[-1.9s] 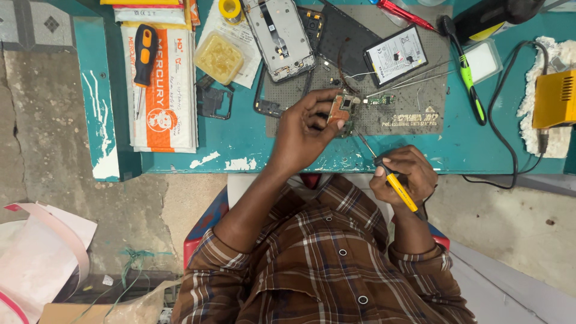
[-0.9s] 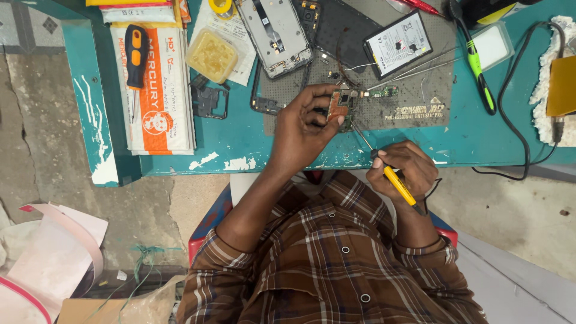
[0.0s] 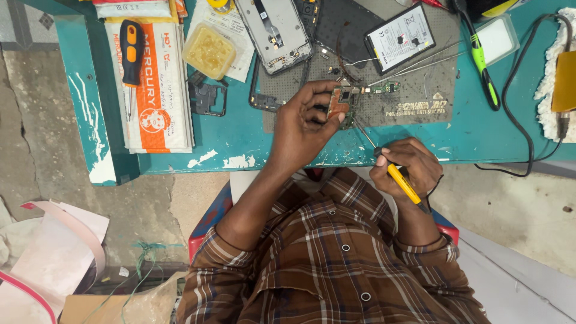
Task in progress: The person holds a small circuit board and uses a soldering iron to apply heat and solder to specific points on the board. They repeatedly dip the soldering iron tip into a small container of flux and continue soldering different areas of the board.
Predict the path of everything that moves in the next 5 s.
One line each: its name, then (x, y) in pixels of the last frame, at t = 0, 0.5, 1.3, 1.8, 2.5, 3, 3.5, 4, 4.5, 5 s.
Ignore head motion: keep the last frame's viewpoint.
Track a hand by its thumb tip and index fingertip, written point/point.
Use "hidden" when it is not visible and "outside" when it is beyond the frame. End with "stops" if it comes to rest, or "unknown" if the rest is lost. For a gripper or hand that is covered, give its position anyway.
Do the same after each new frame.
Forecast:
yellow-handled soldering iron: (391, 168) (438, 151) (404, 141) (402, 145) (408, 141) (419, 141) (419, 143) (428, 147) (394, 169) (391, 168)
phone motherboard with copper shield: (342, 104) (337, 109) (349, 135) (349, 138) (347, 146) (357, 148) (359, 146) (370, 147) (340, 123) (341, 125)
left hand: (342, 115)/(335, 83) (340, 119)/(325, 87) (349, 150)/(336, 121) (348, 150)/(337, 117) (354, 157)/(355, 136) (352, 164)/(347, 147) (346, 153)/(344, 146) (355, 166)/(341, 173) (333, 128)/(324, 121) (333, 133)/(332, 119)
right hand: (380, 149)/(389, 151) (432, 146)/(436, 129) (362, 148)/(395, 122) (357, 153)/(391, 125) (370, 149)/(401, 125) (378, 147)/(413, 123) (378, 148)/(415, 125) (396, 154)/(422, 131) (386, 166)/(397, 151) (382, 164)/(387, 157)

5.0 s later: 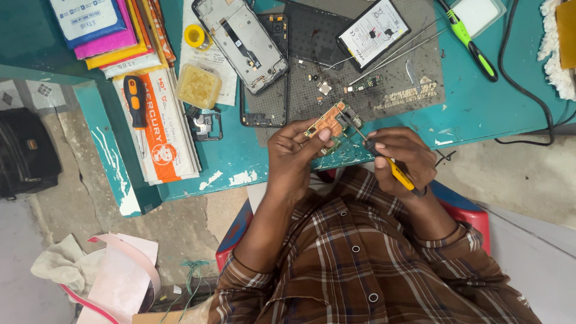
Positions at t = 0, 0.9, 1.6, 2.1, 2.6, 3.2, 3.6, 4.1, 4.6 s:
yellow-handled soldering iron: (385, 157) (397, 163) (387, 163) (383, 163) (382, 162) (396, 157) (375, 153) (373, 153) (425, 142)
left hand: (325, 133)/(323, 120) (326, 143)/(322, 140) (332, 149)/(328, 148) (331, 151)/(328, 150) (331, 151)/(327, 151) (333, 148)/(332, 146) (336, 149)/(332, 147) (333, 151)/(332, 147) (326, 135)/(328, 135)
right hand: (375, 155)/(380, 147) (402, 163)/(398, 147) (383, 161)/(385, 154) (378, 158)/(382, 154) (377, 156)/(381, 153) (380, 181)/(380, 150) (356, 170)/(355, 143) (354, 169)/(355, 144) (429, 154)/(421, 128)

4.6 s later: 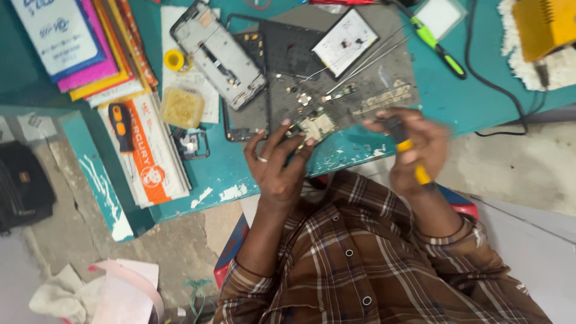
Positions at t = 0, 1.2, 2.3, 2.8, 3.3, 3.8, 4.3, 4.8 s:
yellow-handled soldering iron: (404, 144) hidden hidden hidden hidden (459, 120) (442, 126) (424, 140)
phone motherboard with copper shield: (313, 127) (309, 107) (305, 96) (301, 91) (296, 87) stops
small green circuit board strip: (341, 92) (341, 92) (341, 92) (332, 99) (324, 106) (336, 124) (331, 120) (342, 125)
left hand: (311, 144)/(313, 143) (305, 130)/(304, 123) (329, 115)/(337, 100) (328, 104)/(328, 99) (316, 109)/(314, 107) (335, 118)/(330, 108) (345, 129)/(315, 112) (344, 136)/(339, 107)

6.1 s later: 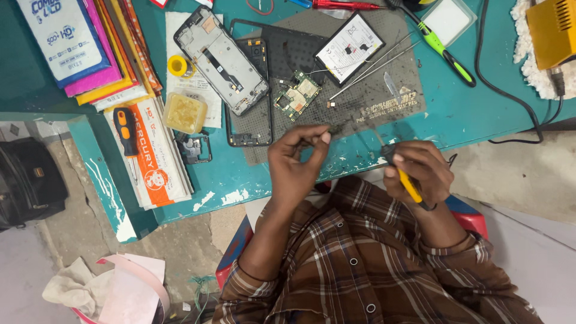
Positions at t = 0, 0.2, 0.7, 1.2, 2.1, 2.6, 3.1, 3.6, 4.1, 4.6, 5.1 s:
yellow-handled soldering iron: (400, 169) (394, 165) (372, 161) (367, 159) (368, 157) (367, 158) (368, 159) (373, 156) (372, 155) (371, 157) (374, 160)
small green circuit board strip: (335, 130) (329, 119) (324, 128) (327, 126) (326, 127) (325, 127) (325, 129) stops
left hand: (329, 135)/(328, 126) (321, 133)/(319, 121) (316, 134)/(296, 121) (323, 137)/(320, 122) (320, 136)/(300, 109) (319, 137)/(295, 106) (317, 137)/(291, 111) stops
right hand: (386, 163)/(396, 156) (382, 162)/(394, 149) (360, 153)/(367, 145) (356, 154)/(360, 148) (357, 150)/(362, 145) (357, 151)/(360, 146) (358, 151)/(361, 146) (364, 150)/(368, 142) (365, 152)/(369, 143) (362, 155)/(365, 145) (362, 157)/(366, 150)

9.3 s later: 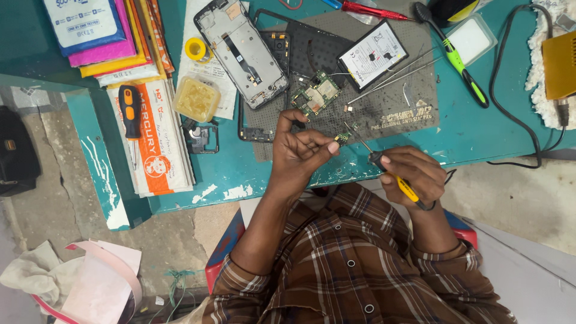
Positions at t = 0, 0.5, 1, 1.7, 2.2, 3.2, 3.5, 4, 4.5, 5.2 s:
yellow-handled soldering iron: (390, 171) (391, 172) (387, 171) (386, 172) (389, 171) (392, 170) (402, 165) (401, 166) (395, 170) (398, 170)
right hand: (378, 168)/(385, 158) (377, 165)/(388, 156) (374, 166)/(383, 162) (371, 168)/(381, 164) (375, 164)/(383, 160) (379, 163)/(388, 156) (391, 160)/(395, 152) (390, 161)/(395, 153) (379, 166)/(390, 160) (386, 167)/(393, 158)

